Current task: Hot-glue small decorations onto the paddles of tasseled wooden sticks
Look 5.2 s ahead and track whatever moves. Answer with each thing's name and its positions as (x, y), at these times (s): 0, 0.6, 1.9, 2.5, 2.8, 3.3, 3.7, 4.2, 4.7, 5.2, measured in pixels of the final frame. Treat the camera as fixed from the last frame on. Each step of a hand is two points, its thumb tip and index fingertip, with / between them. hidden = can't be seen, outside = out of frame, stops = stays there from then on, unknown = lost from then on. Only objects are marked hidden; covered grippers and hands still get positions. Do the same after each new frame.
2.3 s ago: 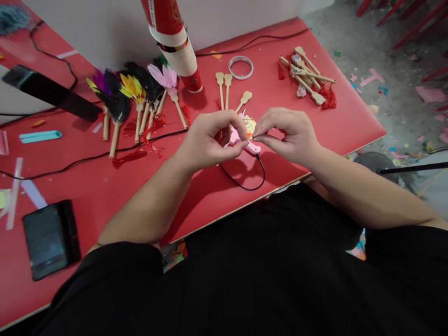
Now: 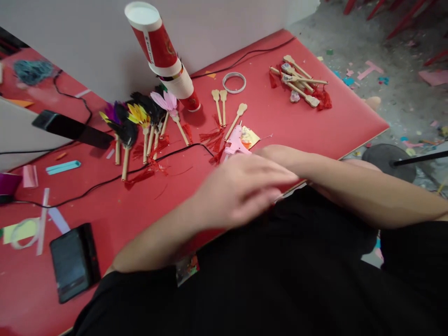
pink hot glue gun: (236, 142) (236, 143) (240, 165) (240, 165) (240, 166) (243, 165) (242, 167) (241, 165) (236, 167) (232, 171)
small metal razor blade: (261, 147) (264, 127) (247, 138) (253, 119) (247, 140) (249, 135) (247, 142) (245, 141) (253, 125) (243, 145)
left hand: (282, 190)/(296, 177) (243, 145)/(237, 144) (236, 168)/(247, 167) (239, 169)/(246, 167) (242, 170)/(242, 163) (247, 174)/(241, 159) (247, 174)/(241, 159) (242, 170)/(248, 164) (238, 173)/(248, 173) (240, 179)/(253, 172)
right hand: (252, 175)/(255, 179) (262, 128)/(265, 126) (245, 139)/(253, 136) (250, 129)/(261, 125) (250, 144)/(255, 140) (247, 141)/(259, 136) (246, 145)/(258, 140) (248, 143)/(254, 140) (248, 128)/(261, 127) (245, 155)/(251, 144)

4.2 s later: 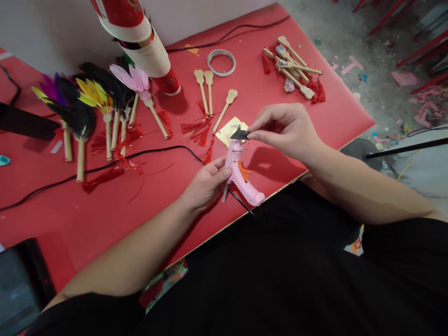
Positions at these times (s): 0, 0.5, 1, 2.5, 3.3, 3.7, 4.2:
pink hot glue gun: (233, 162) (227, 165) (221, 167) (225, 166) (227, 168) (228, 170) (230, 162)
small metal razor blade: (239, 135) (249, 116) (237, 140) (238, 139) (243, 120) (251, 115) (242, 134)
left hand: (235, 169)/(241, 160) (230, 172)/(240, 170) (231, 177)/(244, 167) (235, 178)/(246, 168) unknown
right hand: (242, 138)/(249, 134) (244, 119)/(258, 118) (240, 153)/(246, 139) (237, 145)/(255, 135) (243, 125)/(250, 122) (248, 120)/(262, 119) (239, 134)/(247, 131)

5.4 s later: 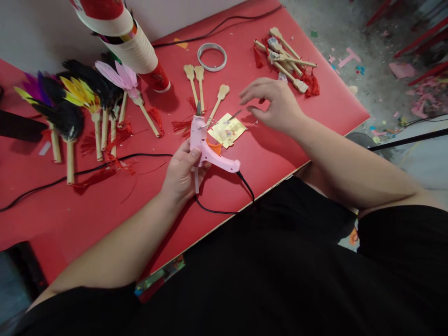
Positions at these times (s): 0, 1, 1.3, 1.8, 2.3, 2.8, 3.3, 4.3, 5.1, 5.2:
pink hot glue gun: (199, 142) (313, 12) (313, 27) (305, 52) (289, 123) (290, 121) (307, 89) (299, 105) (308, 113) (310, 114)
wooden paddle stick with red tassel: (217, 105) (217, 105) (219, 96) (223, 123) (250, 144) (261, 147) (264, 151) (264, 150) (260, 142) (260, 142)
left hand: (201, 146)/(200, 146) (226, 115)/(221, 112) (219, 102)/(211, 98) (221, 108)/(225, 129) (251, 143)/(245, 160) (260, 147)/(250, 162) (260, 150)/(252, 164) (254, 150)/(256, 164) (253, 147)/(252, 159) (252, 146)/(252, 158)
right hand: (242, 113)/(243, 106) (286, 51)/(289, 65) (285, 38)/(276, 74) (270, 93)/(278, 96) (262, 139)/(288, 137) (262, 131)/(295, 131) (276, 107)/(285, 107) (274, 125)/(284, 122) (282, 124)/(314, 128) (285, 122)/(319, 127)

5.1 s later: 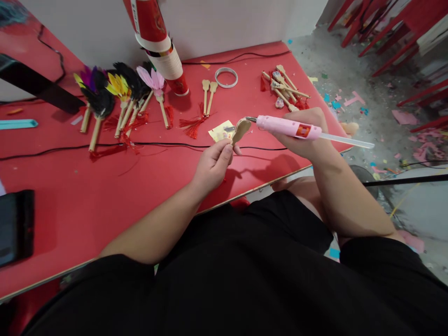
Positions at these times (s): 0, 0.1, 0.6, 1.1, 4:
pink hot glue gun: (285, 127) (286, 128) (277, 134) (277, 136) (297, 151)
left hand: (234, 144)/(237, 158) (233, 143)/(237, 157) (232, 143)/(238, 153) (232, 143)/(239, 149) (230, 151)/(237, 142)
right hand: (264, 133)/(291, 140) (266, 131)/(293, 140) (267, 139)/(283, 145) (269, 142)/(281, 145) (269, 157)/(277, 159)

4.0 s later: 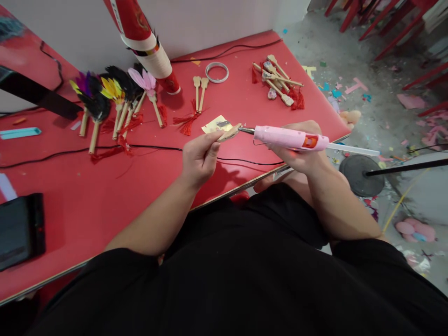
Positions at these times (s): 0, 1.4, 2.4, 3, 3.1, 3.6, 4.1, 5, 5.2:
pink hot glue gun: (286, 138) (286, 135) hidden (284, 128) (285, 128) (285, 128) (288, 137) (283, 126) (283, 126)
wooden paddle stick with red tassel: (224, 137) (228, 134) (231, 135) (231, 136) (231, 136) (231, 136) (223, 126) (231, 137) (231, 138)
left hand: (219, 144)/(228, 135) (223, 141)/(227, 132) (227, 141)/(231, 133) (225, 140)/(229, 134) (225, 140)/(229, 134) (226, 140)/(229, 136) (216, 134)/(220, 127) (227, 141)/(229, 135) (227, 141)/(229, 136)
right hand: (257, 146)/(268, 148) (265, 141)/(286, 150) unknown

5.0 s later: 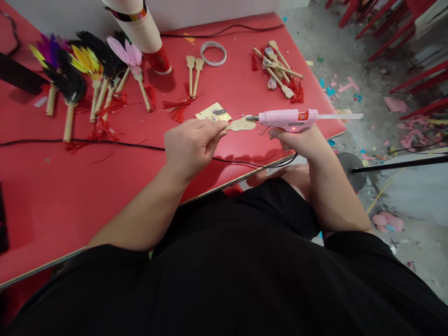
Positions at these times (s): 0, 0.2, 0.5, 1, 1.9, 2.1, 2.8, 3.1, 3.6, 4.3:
pink hot glue gun: (284, 119) (284, 118) (281, 120) (280, 121) (289, 118) (291, 118) (279, 121) (280, 121) (284, 114) (274, 123)

